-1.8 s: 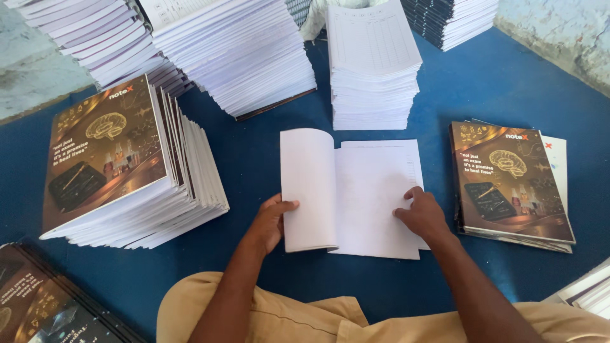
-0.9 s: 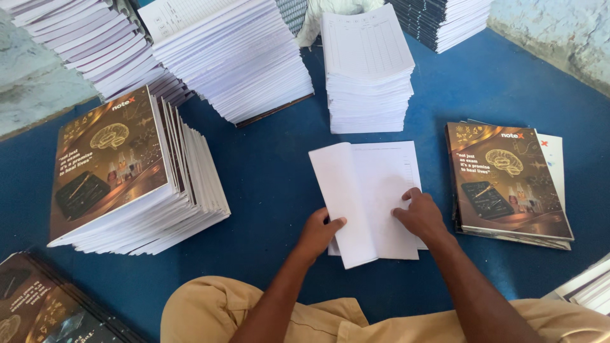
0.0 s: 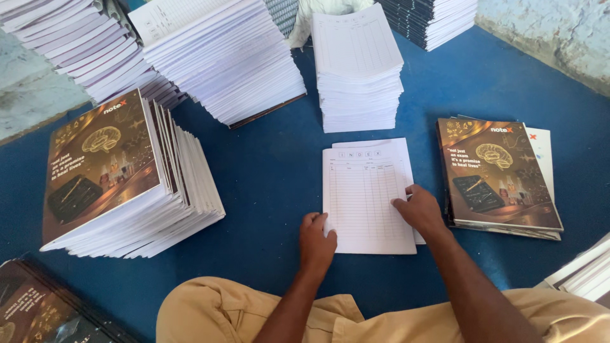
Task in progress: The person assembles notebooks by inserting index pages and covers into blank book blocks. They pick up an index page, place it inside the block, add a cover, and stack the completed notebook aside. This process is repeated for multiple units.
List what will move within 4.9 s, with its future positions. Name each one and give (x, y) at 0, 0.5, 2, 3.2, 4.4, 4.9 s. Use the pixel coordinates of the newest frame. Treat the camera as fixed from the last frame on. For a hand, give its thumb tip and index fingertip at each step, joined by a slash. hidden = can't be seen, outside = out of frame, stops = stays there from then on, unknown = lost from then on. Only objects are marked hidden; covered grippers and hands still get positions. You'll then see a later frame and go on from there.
white index page booklet: (370, 198) (374, 193) (376, 195) (375, 195) (384, 244) (384, 244)
brown noteX notebook cover: (497, 172) (497, 172) (497, 172) (497, 172) (490, 169) (477, 172)
left hand: (332, 231)/(325, 214) (342, 229)/(332, 209) (349, 234)/(350, 222) (353, 226)/(352, 219) (369, 236)/(340, 207) (357, 226)/(340, 211)
right hand: (394, 201)/(408, 193) (398, 205)/(418, 183) (379, 236)/(399, 195) (380, 238)/(399, 193) (433, 202)/(477, 173) (434, 203)/(443, 198)

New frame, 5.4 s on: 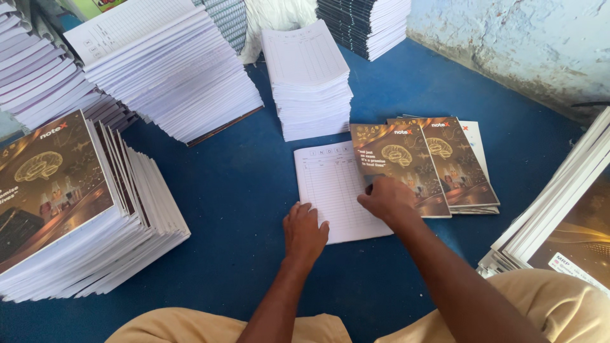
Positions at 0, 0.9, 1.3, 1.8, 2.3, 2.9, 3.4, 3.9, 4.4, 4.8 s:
brown noteX notebook cover: (398, 170) (360, 184) (344, 184) (330, 185) (333, 186) (338, 187) (343, 181) (338, 176) (333, 179) (336, 185)
left hand: (326, 222)/(315, 210) (317, 202)/(339, 208) (315, 203)/(331, 207) (311, 216)/(316, 212) (309, 217)/(314, 210) (312, 220)/(301, 202) (334, 219)/(302, 206) (350, 233)/(311, 205) (328, 224)/(314, 207) (317, 221)/(316, 213)
right hand: (361, 198)/(371, 195) (323, 210)/(337, 211) (314, 215)/(327, 211) (344, 205)/(355, 200) (360, 205)/(374, 211) (367, 196)/(384, 196) (382, 184)/(383, 181) (367, 168)/(365, 165) (353, 150)/(342, 174) (332, 207)/(344, 195)

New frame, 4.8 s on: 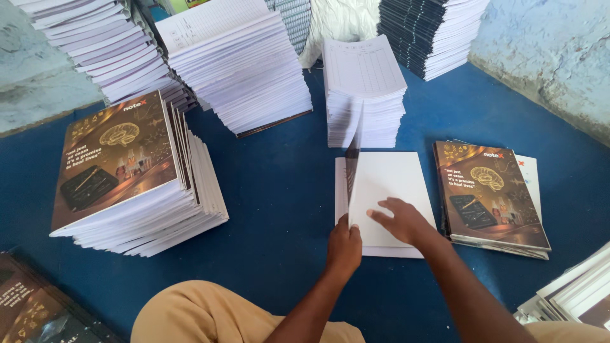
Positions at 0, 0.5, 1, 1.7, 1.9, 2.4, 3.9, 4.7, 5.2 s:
brown noteX notebook cover: (376, 192) (362, 193) (349, 194) (350, 196) (349, 195) (349, 196) (350, 191) stops
left hand: (353, 224)/(352, 216) (341, 227)/(349, 234) (327, 224)/(339, 247) (325, 230)/(329, 248) (327, 230)/(326, 246) (329, 234)/(333, 220) (333, 200)/(328, 205) (335, 87)/(327, 92) (329, 90)/(324, 90)
right hand: (369, 213)/(381, 203) (369, 232)/(381, 214) (371, 234)/(380, 214) (370, 234)/(378, 213) (371, 235)/(378, 213) (369, 237)/(377, 214) (369, 231)/(376, 213) (363, 237)/(373, 213) (359, 242)/(372, 217)

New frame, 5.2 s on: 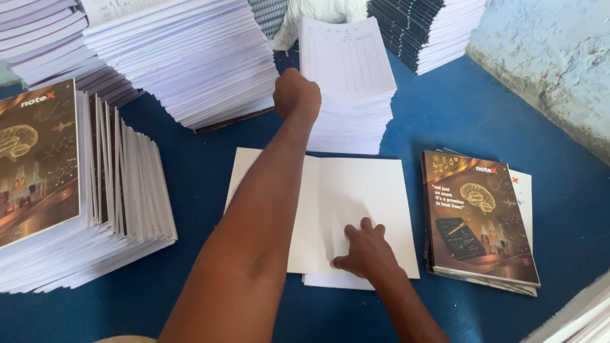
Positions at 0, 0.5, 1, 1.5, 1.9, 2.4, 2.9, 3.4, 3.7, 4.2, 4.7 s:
brown noteX notebook cover: (321, 212) (322, 212) (321, 212) (323, 214) (324, 213) (324, 213) (322, 214) (313, 221) (285, 224) stops
white index page book block: (346, 57) (349, 60) (348, 67) (346, 86) (346, 86) (346, 87) (340, 105) (350, 155) (359, 182) (369, 204) (371, 212)
left hand: (308, 86)/(302, 85) (319, 83)/(310, 84) (321, 95)/(310, 99) (322, 120)/(320, 121) (330, 111)/(329, 114) (328, 122)/(325, 114) (311, 151)/(311, 144) (314, 201)/(318, 191) (322, 227)/(324, 214) (332, 245)/(336, 233) (334, 246)/(334, 235)
right hand: (333, 269)/(350, 237) (333, 271)/(350, 240) (332, 268)/(349, 235) (333, 271)/(349, 237) (332, 271)/(349, 236) (332, 269)/(349, 238) (334, 269)/(347, 237) (338, 272)/(347, 243) (372, 235)/(372, 220) (420, 193)/(395, 203) (386, 222)/(387, 212)

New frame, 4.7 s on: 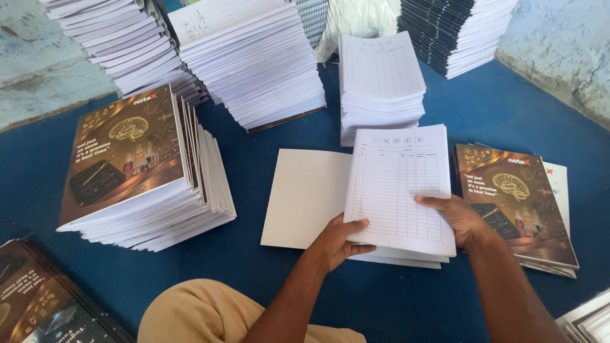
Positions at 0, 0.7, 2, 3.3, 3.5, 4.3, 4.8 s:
brown noteX notebook cover: (326, 201) (327, 199) (338, 200) (335, 191) (339, 191) (344, 189) (358, 188)
white index page book block: (400, 190) (400, 190) (403, 198) (401, 200) stops
left hand: (368, 218)/(368, 214) (362, 218)/(362, 213) (284, 209)/(260, 202) (302, 168)/(314, 177) (313, 175)/(331, 186) (347, 201)/(353, 203) (343, 192)/(356, 198)
right hand: (414, 199)/(416, 194) (411, 203)/(422, 192) (415, 208)/(423, 201) (413, 210)/(421, 203) stops

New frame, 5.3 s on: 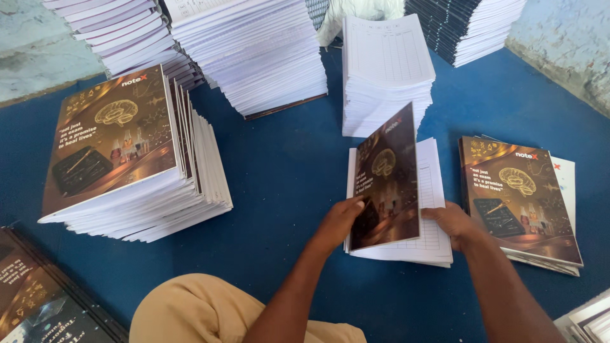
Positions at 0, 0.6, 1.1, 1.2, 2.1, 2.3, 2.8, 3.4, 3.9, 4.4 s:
brown noteX notebook cover: (386, 184) (402, 191) (403, 197) (402, 198) (400, 201) (397, 200) (393, 195) (393, 193) (385, 193) (359, 194)
white index page book block: (426, 202) (405, 251) (407, 256) (407, 256) (400, 250) (399, 250) (398, 249) (397, 248) (390, 242) (376, 240)
left hand: (361, 203)/(366, 198) (358, 226)/(364, 204) (361, 230)/(366, 206) (363, 232)/(367, 207) (357, 207)/(363, 210) (358, 206)/(365, 204) (355, 210)/(360, 208) (351, 209)/(356, 204) (351, 217)/(363, 213) (355, 232)/(360, 227)
right hand: (421, 212)/(420, 207) (429, 215)/(425, 220) (459, 181)/(434, 197) (450, 182)/(436, 195) (426, 202)/(423, 209) (423, 202)/(418, 208) (417, 201)/(423, 204) (420, 203)/(423, 207) (406, 198)/(412, 200) (402, 199)/(397, 204)

